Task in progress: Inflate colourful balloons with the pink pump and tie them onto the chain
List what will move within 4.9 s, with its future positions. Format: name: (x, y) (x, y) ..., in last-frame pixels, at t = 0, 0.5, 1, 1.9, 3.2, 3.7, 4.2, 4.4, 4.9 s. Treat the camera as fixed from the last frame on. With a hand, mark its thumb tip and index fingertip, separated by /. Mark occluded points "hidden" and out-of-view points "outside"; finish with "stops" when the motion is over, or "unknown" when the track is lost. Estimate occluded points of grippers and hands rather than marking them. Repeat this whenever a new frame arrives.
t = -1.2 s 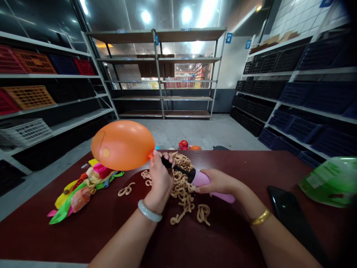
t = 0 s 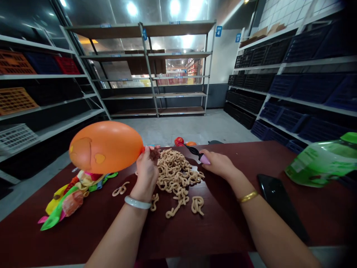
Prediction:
orange balloon with heart print: (106, 147) (104, 133) (110, 133) (130, 130) (157, 134) (156, 131) (162, 126) (167, 129) (162, 132)
pink hand pump with black nozzle: (206, 160) (209, 162) (211, 165) (216, 172) stops
short beige cord piece: hidden hidden hidden (160, 148) (171, 153) (170, 153) (169, 157) (172, 159) (177, 160)
left hand: (149, 145)/(151, 151) (140, 148)/(140, 155) (147, 145)/(146, 151) (154, 148)/(156, 150) (170, 154)/(167, 162) (170, 153)/(166, 160) (176, 154)/(176, 156) (176, 157)/(176, 159) (178, 160)/(180, 162)
right hand: (204, 164)/(201, 153) (204, 167)/(203, 154) (169, 151)/(168, 150) (160, 140)/(161, 141) (172, 158)/(172, 162) (175, 154)/(174, 157) (173, 155)/(169, 159) (176, 155)/(173, 155) (179, 155)/(177, 158)

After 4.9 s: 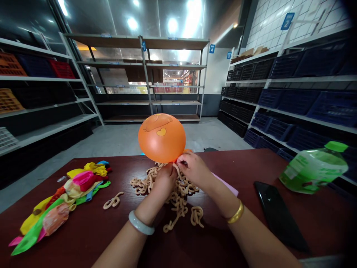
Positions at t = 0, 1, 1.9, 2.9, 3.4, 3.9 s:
orange balloon with heart print: (162, 138) (168, 137) (166, 137) (164, 134) (164, 133) (172, 139)
short beige cord piece: (176, 168) (178, 167) (177, 168) (178, 165) (185, 167) (194, 176)
left hand: (177, 167)/(179, 170) (179, 164)/(181, 169) (180, 163)/(182, 168) (175, 162)/(177, 167) (182, 164)/(177, 175) (190, 172)/(186, 181)
right hand: (178, 163)/(177, 166) (181, 161)/(180, 163) (179, 163)/(175, 163) (179, 156)/(178, 158) (184, 155)/(186, 158) (184, 152)/(185, 156)

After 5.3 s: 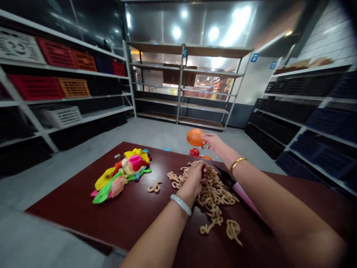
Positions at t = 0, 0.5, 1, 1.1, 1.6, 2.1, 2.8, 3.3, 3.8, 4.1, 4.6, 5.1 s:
pink hand pump with black nozzle: (238, 189) (238, 189) (238, 189) (238, 189) (238, 189) (238, 189) (225, 182) (226, 183) (236, 193) (235, 195) (237, 195) (240, 196)
pink balloon: (136, 162) (133, 163) (158, 142) (173, 141) (220, 163) (231, 171) (184, 154) (193, 156) (196, 151) (196, 150) (202, 151) (202, 152)
right hand: (200, 136)/(200, 137) (142, 166)/(136, 168) (162, 133)/(161, 139) (178, 131)/(177, 138) (223, 162)/(221, 166) (240, 164)/(237, 160) (219, 187)/(223, 180) (219, 187)/(221, 179) (224, 189)/(215, 182) (223, 187)/(215, 184) (226, 184)/(219, 183) (228, 186)/(221, 186)

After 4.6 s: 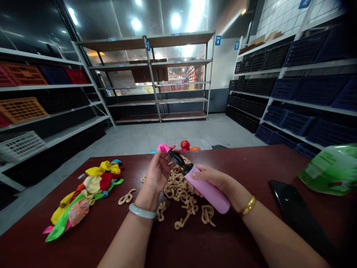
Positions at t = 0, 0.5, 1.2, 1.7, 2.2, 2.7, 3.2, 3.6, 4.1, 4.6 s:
pink hand pump with black nozzle: (201, 184) (201, 185) (202, 186) (202, 186) (198, 184) (185, 171) (187, 169) (193, 167) (200, 171) (201, 176)
pink balloon: (163, 148) (162, 150) (161, 152) (160, 153) (156, 152) (141, 152) (117, 150) (147, 147) (129, 147) (154, 142)
left hand: (162, 148)/(174, 148) (170, 151)/(174, 153) (166, 150)/(172, 146) (168, 151)/(173, 153) (167, 151)/(169, 155) (152, 148)/(154, 151) (133, 147)/(136, 150) (163, 151)/(166, 154) (151, 148)/(152, 153) (172, 152)/(174, 160)
right hand: (190, 176)/(187, 176) (191, 178)/(188, 179) (192, 179)/(187, 179) (192, 180)/(189, 180) (191, 167)/(186, 168) (180, 179)/(177, 160) (195, 176)/(198, 169) (195, 173)/(198, 165) (193, 174)/(197, 168) unknown

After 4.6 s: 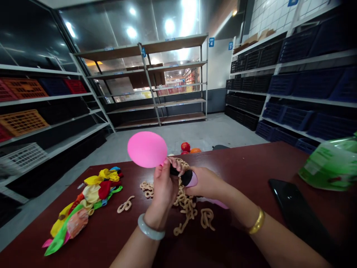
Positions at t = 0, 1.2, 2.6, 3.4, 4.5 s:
pink hand pump with black nozzle: (195, 181) (193, 179) (201, 177) (199, 179) (202, 177)
pink balloon: (147, 150) (145, 155) (117, 156) (118, 155) (116, 160)
left hand: (166, 158)/(169, 166) (172, 160)/(172, 165) (148, 155)/(145, 160) (152, 156)/(150, 160) (148, 157)/(147, 163)

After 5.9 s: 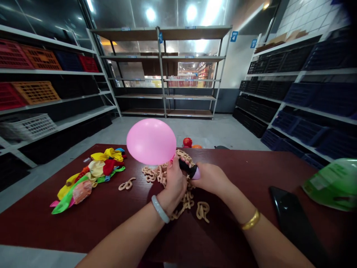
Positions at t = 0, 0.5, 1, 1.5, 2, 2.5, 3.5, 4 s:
pink hand pump with black nozzle: (196, 173) (198, 172) (202, 174) (197, 172) (204, 173) (201, 172) (214, 164) (228, 171)
pink balloon: (151, 141) (126, 137) (137, 140) (148, 140) (117, 140) (148, 142) (141, 134) (178, 131)
left hand: (179, 153)/(179, 158) (159, 144)/(158, 147) (166, 148)/(164, 152) (177, 150)/(177, 155) (153, 144)/(151, 147) (181, 153)/(181, 157) (166, 148)/(164, 152) (188, 156)/(184, 165)
right hand: (192, 180)/(195, 173) (193, 180)/(197, 174) (198, 182)/(202, 174) (190, 180)/(194, 172) (199, 184)/(202, 176) (190, 181)/(191, 164) (207, 167)/(211, 161) (200, 160)/(200, 161)

